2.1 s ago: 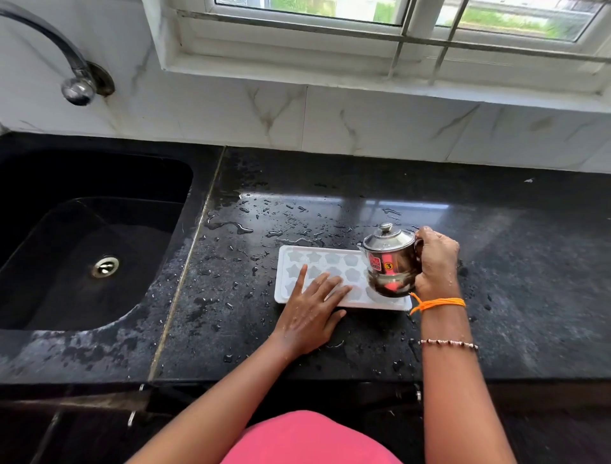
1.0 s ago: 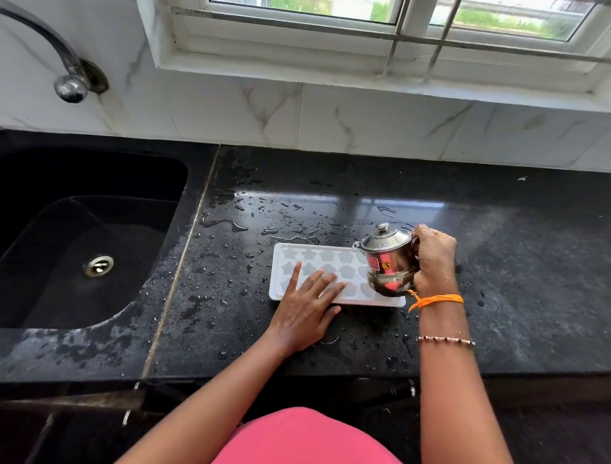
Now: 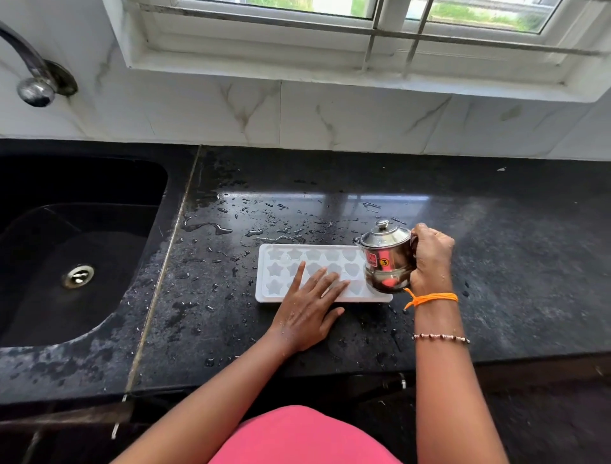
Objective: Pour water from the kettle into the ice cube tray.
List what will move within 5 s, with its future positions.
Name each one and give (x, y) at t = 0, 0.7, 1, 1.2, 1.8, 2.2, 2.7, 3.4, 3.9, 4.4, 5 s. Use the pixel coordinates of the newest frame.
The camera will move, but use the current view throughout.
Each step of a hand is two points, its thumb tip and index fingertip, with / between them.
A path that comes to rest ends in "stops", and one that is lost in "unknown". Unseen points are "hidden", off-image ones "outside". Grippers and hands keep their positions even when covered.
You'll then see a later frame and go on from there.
small steel kettle with lid: (387, 258) (393, 259) (394, 259) (395, 258) (403, 254) (406, 259) (406, 260) (407, 261) (409, 260) (413, 262) (416, 275)
right hand: (411, 229)/(423, 238) (416, 225)/(418, 234) (417, 227)/(427, 239) (418, 226)/(429, 238) (432, 232)/(439, 240) (435, 234)/(444, 244) (433, 233)/(439, 241) (432, 234)/(443, 245) (434, 234)/(446, 244) (442, 238)/(451, 246) (440, 242)/(446, 253)

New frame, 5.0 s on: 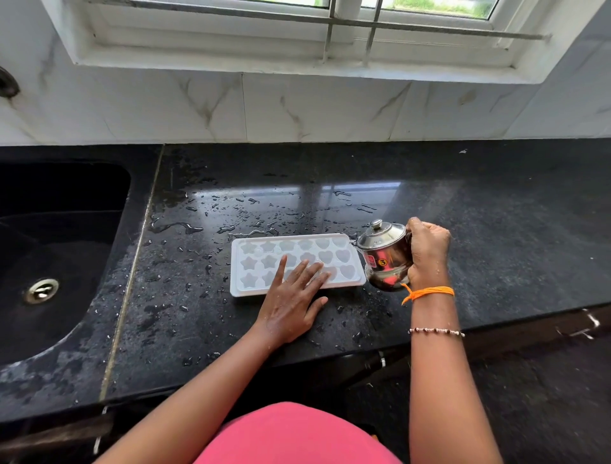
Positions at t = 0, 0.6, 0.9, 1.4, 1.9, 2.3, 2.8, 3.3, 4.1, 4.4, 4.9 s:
small steel kettle with lid: (385, 255) (385, 256) (385, 256) (382, 251) (366, 251) (366, 251) (367, 252) (368, 251) (354, 248) stops
left hand: (324, 297)/(323, 276) (323, 297)/(323, 276) (323, 297)/(322, 275) (322, 297)/(320, 273) (312, 296)/(311, 276) (312, 297)/(311, 276) (312, 297)/(310, 276) (312, 298)/(310, 277) (308, 300)/(308, 277) stops
right hand: (405, 222)/(410, 232) (404, 223)/(411, 234) (405, 223)/(412, 233) (407, 223)/(415, 229) (386, 218)/(392, 226) (385, 217)/(390, 225) (386, 217)/(393, 226) (385, 216)/(391, 225) (373, 213)/(382, 223) (361, 212)/(371, 221) (363, 211)/(371, 220)

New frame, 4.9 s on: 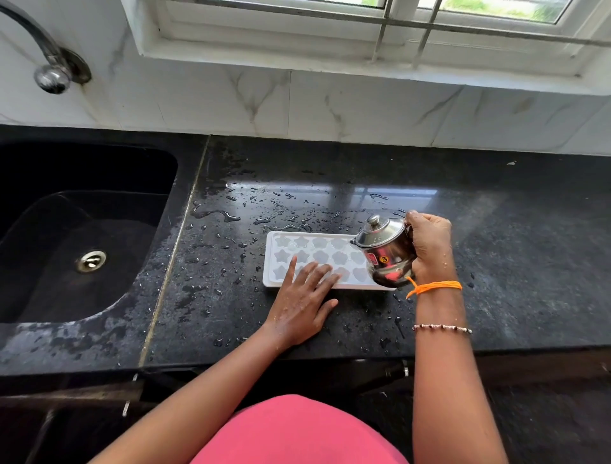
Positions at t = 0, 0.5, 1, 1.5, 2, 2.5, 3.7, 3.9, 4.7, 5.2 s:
small steel kettle with lid: (386, 252) (386, 253) (381, 247) (365, 247) (367, 252) (366, 251) (350, 247) (347, 248) stops
left hand: (334, 301)/(334, 277) (333, 300)/(333, 277) (325, 295)/(323, 271) (314, 294)/(311, 273) (313, 294)/(311, 273) (313, 294)/(311, 272) (293, 281)/(276, 254) (292, 280)/(267, 246) stops
right hand: (403, 215)/(412, 225) (403, 216)/(412, 227) (407, 215)/(417, 225) (383, 212)/(393, 220) (380, 216)/(394, 226) (381, 213)/(394, 227) (365, 208)/(373, 216) (359, 211)/(369, 219) (356, 213)/(365, 219) (361, 211)/(368, 216)

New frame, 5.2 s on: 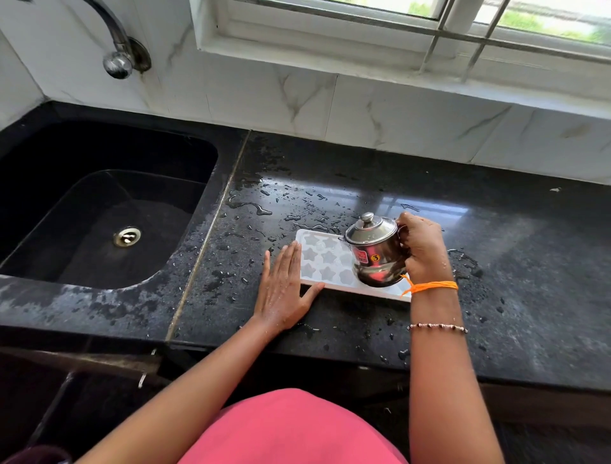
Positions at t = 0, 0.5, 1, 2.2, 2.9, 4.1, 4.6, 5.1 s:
small steel kettle with lid: (375, 251) (362, 248) (355, 248) (352, 248) (354, 250) (353, 260) stops
right hand: (396, 219)/(403, 224) (379, 213)/(388, 219) (367, 214)/(379, 221) (365, 214)/(374, 222) (369, 218)/(378, 223) (360, 226)/(372, 230) (360, 224)/(372, 230) (364, 224)/(379, 230)

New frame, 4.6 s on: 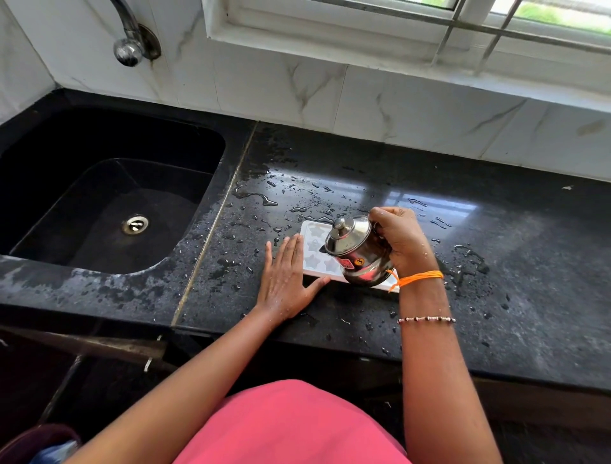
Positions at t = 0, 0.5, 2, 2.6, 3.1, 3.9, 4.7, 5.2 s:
small steel kettle with lid: (358, 251) (359, 250) (378, 257) (382, 254) (396, 259) (402, 265) (405, 262) (411, 263)
left hand: (328, 277)/(297, 235) (329, 277)/(298, 233) (331, 284)/(320, 257) (332, 284)/(319, 252) (348, 290)/(337, 255) (350, 294)/(341, 261) stops
right hand: (366, 216)/(379, 221) (370, 216)/(385, 221) (386, 219)/(398, 229) (397, 220)/(411, 227) (410, 224)/(423, 233) (412, 228)/(425, 236) (417, 226)/(426, 233) (429, 233)/(440, 239)

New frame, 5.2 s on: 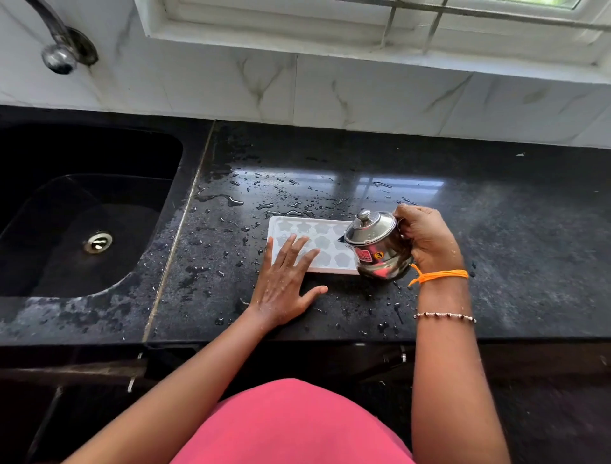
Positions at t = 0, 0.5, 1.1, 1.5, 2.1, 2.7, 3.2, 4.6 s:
small steel kettle with lid: (377, 245) (389, 250) (387, 250) (387, 249) (387, 249) (388, 248) (390, 247) (412, 254)
left hand: (325, 285)/(313, 250) (339, 290)/(335, 263) (337, 288)/(334, 264) (337, 288)/(334, 264) (337, 288)/(335, 265) (338, 289)/(335, 265) (339, 291)/(335, 264) (356, 298)/(355, 270)
right hand: (391, 214)/(401, 218) (399, 215)/(409, 220) (396, 215)/(404, 222) (397, 213)/(405, 220) (396, 215)/(409, 221) (397, 212)/(411, 219) (402, 212)/(414, 219) (423, 220)/(433, 229)

